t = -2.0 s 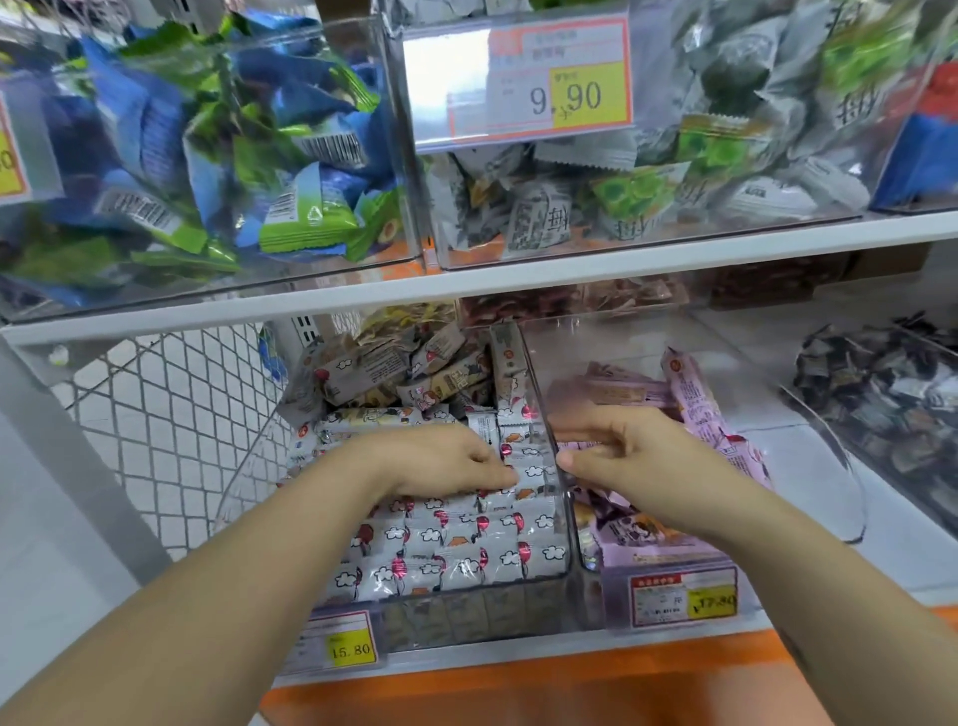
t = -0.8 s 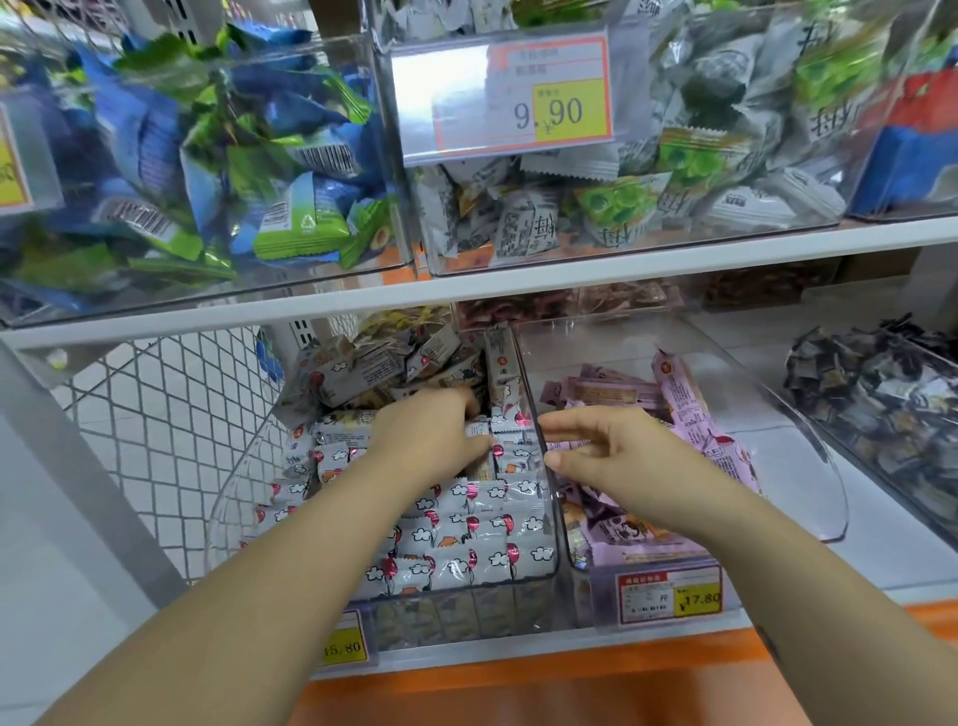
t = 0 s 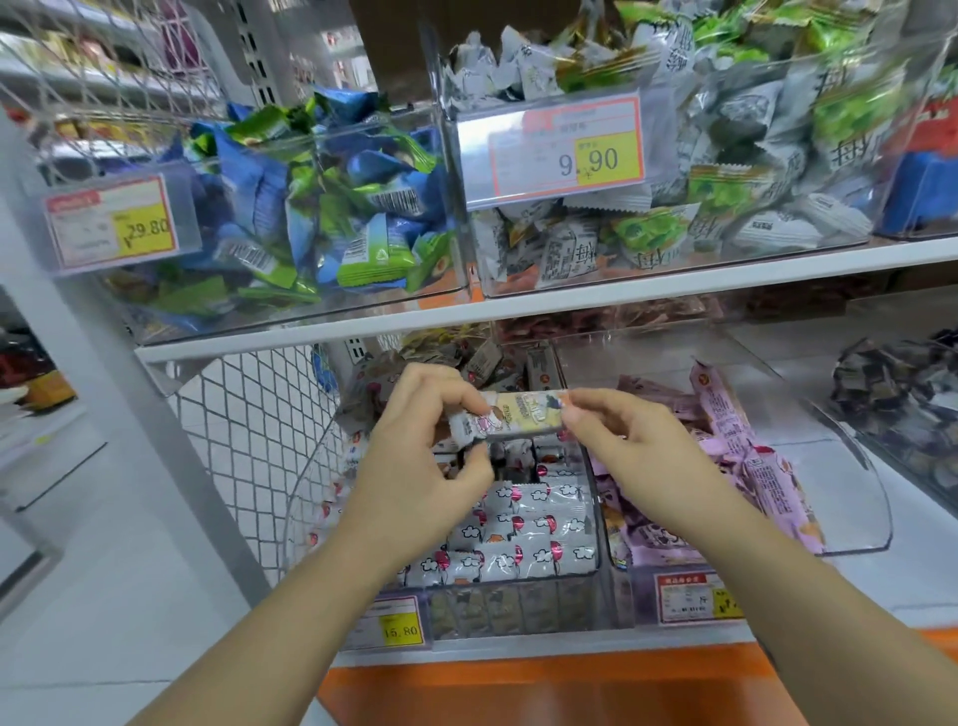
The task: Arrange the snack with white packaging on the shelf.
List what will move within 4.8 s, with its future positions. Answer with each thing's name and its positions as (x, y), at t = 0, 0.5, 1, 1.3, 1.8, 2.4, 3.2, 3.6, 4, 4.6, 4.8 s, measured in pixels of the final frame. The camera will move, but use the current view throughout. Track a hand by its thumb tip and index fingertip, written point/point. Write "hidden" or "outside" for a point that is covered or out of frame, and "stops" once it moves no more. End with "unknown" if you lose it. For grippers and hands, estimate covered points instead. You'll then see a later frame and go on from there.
white snack packet: (509, 416) (522, 408) (499, 440) (504, 430) (499, 438) (505, 444) (514, 444) (508, 439) hidden hidden hidden
white snack packet: hidden hidden hidden hidden hidden hidden hidden (484, 369) (459, 415) (487, 466) (494, 470)
left hand: (485, 443)/(493, 408) (534, 430)/(536, 355) (512, 442)/(523, 405) (514, 417)/(514, 387) (504, 425)/(508, 389) (522, 448)/(520, 425) (526, 430)/(505, 449) (491, 394)/(484, 407) (425, 369)/(429, 373) (500, 451)/(499, 460) (516, 397)/(517, 372)
right hand: (561, 406)/(554, 384) (533, 419)/(536, 380) (581, 398)/(575, 381) (580, 403)/(572, 391) (574, 413)/(565, 400) (569, 416)/(562, 405) (565, 440)/(559, 420) stops

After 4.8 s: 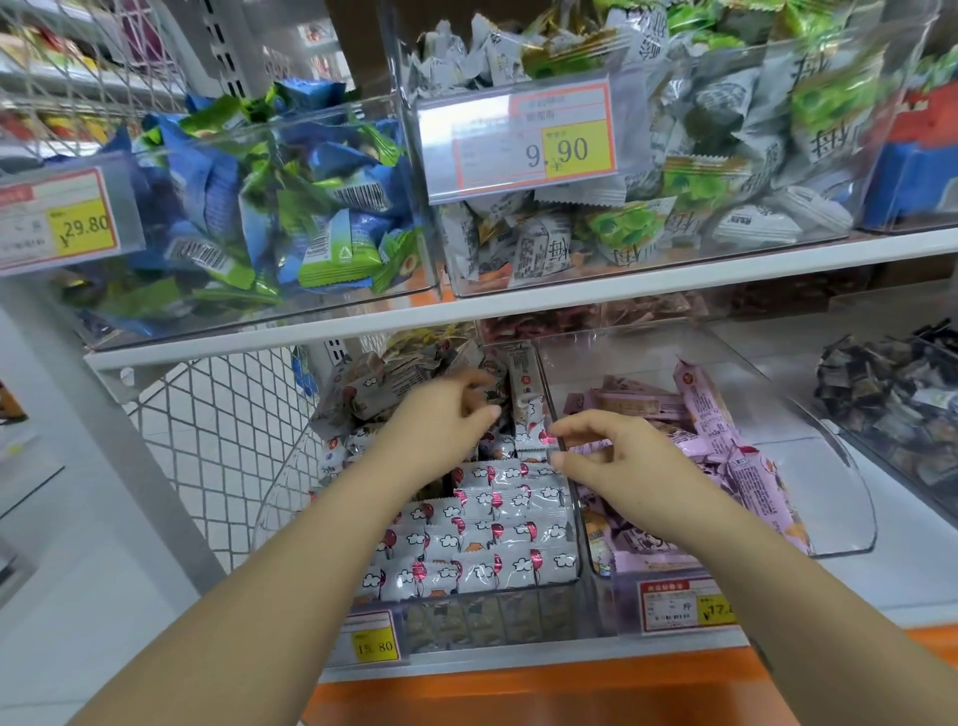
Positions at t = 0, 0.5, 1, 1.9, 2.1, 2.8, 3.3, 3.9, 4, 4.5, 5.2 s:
white snack packet: (525, 374) (519, 379) (382, 400) (439, 462) (447, 477) hidden hidden hidden hidden hidden hidden
white snack packet: hidden hidden hidden hidden hidden (382, 446) (374, 441) (296, 439) (336, 422) (348, 447) (373, 454)
left hand: (497, 401)/(498, 375) (526, 395)/(514, 385) (379, 394)/(355, 370) (461, 481)/(456, 451) (460, 477)/(460, 472) (311, 506)/(330, 487) (294, 496)/(311, 466) (308, 456)/(301, 408) (299, 462)/(294, 409) (291, 484)/(296, 442) (294, 486)/(300, 446)
right hand: (547, 445)/(540, 426) (552, 445)/(542, 420) (548, 448)/(542, 428) (544, 448)/(539, 428) (543, 448)/(538, 427) (429, 459)/(423, 429) (403, 438)/(402, 406) (327, 415)/(349, 356) (367, 395)/(376, 351) (357, 422)/(354, 384) (374, 431)/(368, 406)

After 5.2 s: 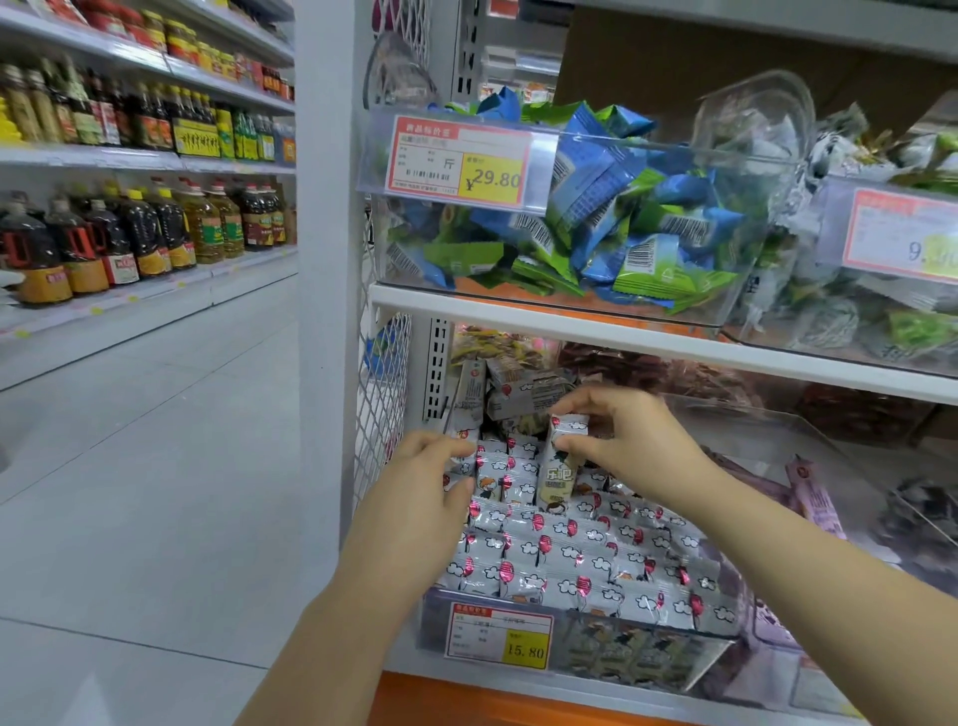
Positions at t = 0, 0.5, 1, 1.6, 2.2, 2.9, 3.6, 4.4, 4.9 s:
white snack packet: (561, 458) (558, 489) (545, 500) hidden hidden hidden hidden hidden hidden
white snack packet: (657, 462) (657, 462) (657, 462) (657, 462) (657, 462) (657, 462) (657, 462) (657, 447) (677, 433)
left hand: (474, 466)/(478, 428) (472, 463)/(477, 428) (467, 465)/(476, 428) (458, 462)/(467, 428) (457, 464)/(468, 431) (458, 467)/(468, 435) (512, 481)/(525, 455) (684, 462)/(649, 439) (680, 437)/(687, 418)
right hand: (552, 435)/(548, 410) (540, 492)/(550, 477) (532, 500)/(539, 511) (472, 489)/(486, 485) (474, 481)/(484, 495) (555, 427)/(546, 471) (714, 463)/(691, 464) (711, 517)/(696, 484) (731, 504)/(716, 469)

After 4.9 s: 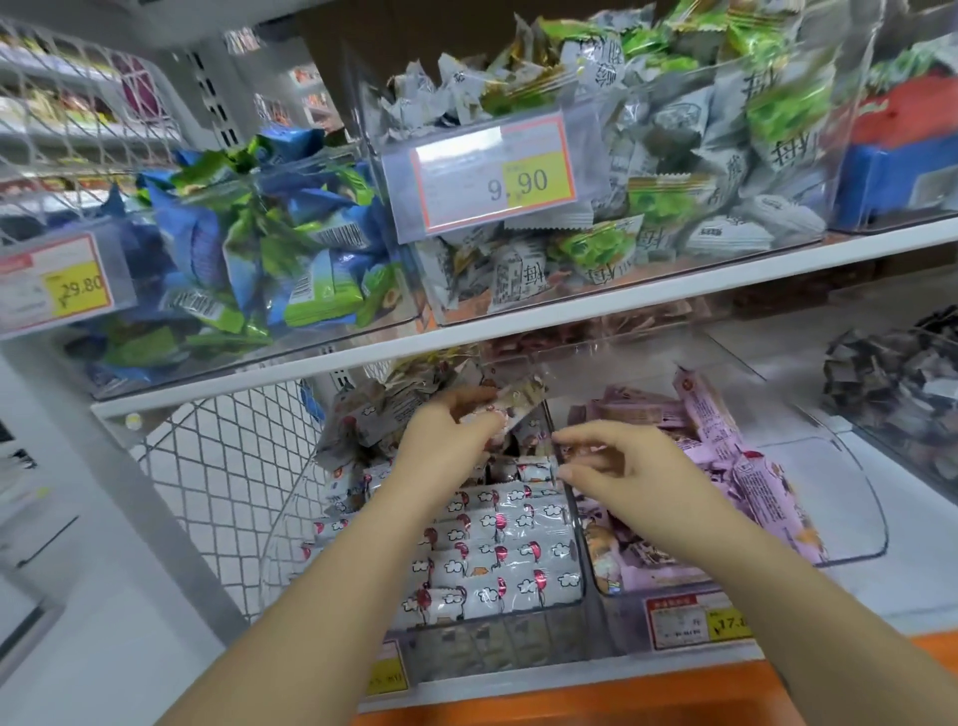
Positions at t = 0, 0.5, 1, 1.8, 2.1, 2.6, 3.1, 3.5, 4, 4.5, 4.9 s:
white snack packet: (506, 407) (544, 405) (593, 401) (574, 411) (573, 409) (575, 408) (569, 413) (564, 412) (532, 408) (497, 415) (445, 425)
left hand: (503, 412)/(506, 390) (537, 401)/(536, 363) (496, 459)/(495, 464) (507, 462)/(505, 465) (540, 457)/(539, 448) (516, 425)/(515, 428) (531, 444)/(533, 453) (528, 446)/(532, 462) (459, 456)/(473, 441) (452, 470)/(462, 446) (438, 460)/(437, 462)
right hand: (556, 466)/(541, 434) (539, 430)/(530, 371) (581, 424)/(586, 381) (567, 436)/(565, 393) (569, 432)/(567, 389) (567, 431)/(568, 391) (561, 436)/(561, 394) (555, 438)/(554, 396) (527, 436)/(522, 390) (488, 438)/(490, 387) (440, 422)/(441, 365)

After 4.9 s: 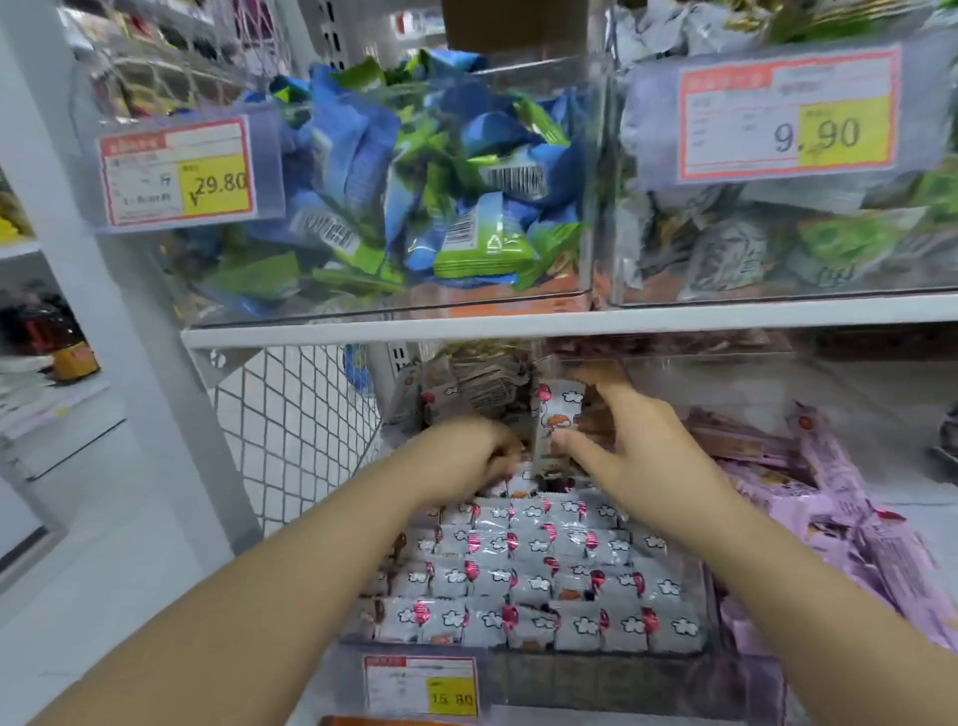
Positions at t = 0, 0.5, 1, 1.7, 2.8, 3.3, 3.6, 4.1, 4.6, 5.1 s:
white snack packet: (558, 424) (562, 447) (555, 466) hidden hidden hidden hidden hidden hidden hidden
left hand: (516, 458)/(511, 459) (512, 465)/(507, 470) (555, 433)/(566, 432) (628, 442)/(615, 450) (637, 458)/(626, 475) (645, 489)/(642, 474) (497, 479)/(519, 452) (365, 523)/(374, 463) (351, 506)/(359, 451) (342, 503)/(352, 453)
right hand: (549, 419)/(554, 355) (552, 443)/(561, 418) (599, 414)/(582, 403) (660, 451)/(645, 416) (661, 446)/(649, 410) (659, 448)/(646, 412) (623, 450)/(604, 411) (450, 503)/(454, 468) (404, 469)/(402, 443) (435, 402)/(420, 360)

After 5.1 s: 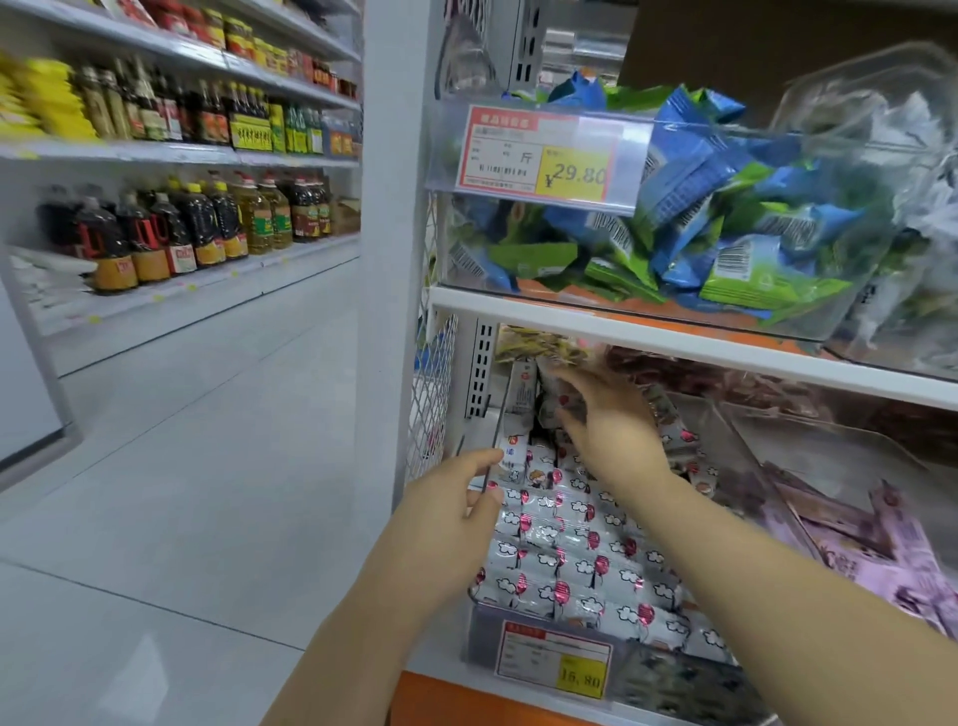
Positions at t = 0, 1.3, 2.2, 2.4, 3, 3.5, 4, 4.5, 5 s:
white snack packet: (563, 401) (582, 440) (549, 459) (546, 473) (544, 476) hidden hidden hidden hidden
white snack packet: (521, 389) (521, 389) (521, 389) (521, 389) (521, 389) (520, 399) (623, 437) (727, 506) (714, 500)
right hand: (559, 400)/(550, 358) (595, 415)/(607, 386) (536, 463)/(526, 448) (532, 477)/(522, 469) (540, 439)/(542, 444) (506, 427)/(509, 396) (615, 475)/(608, 439) (697, 541)/(678, 498) (502, 458)/(500, 403)

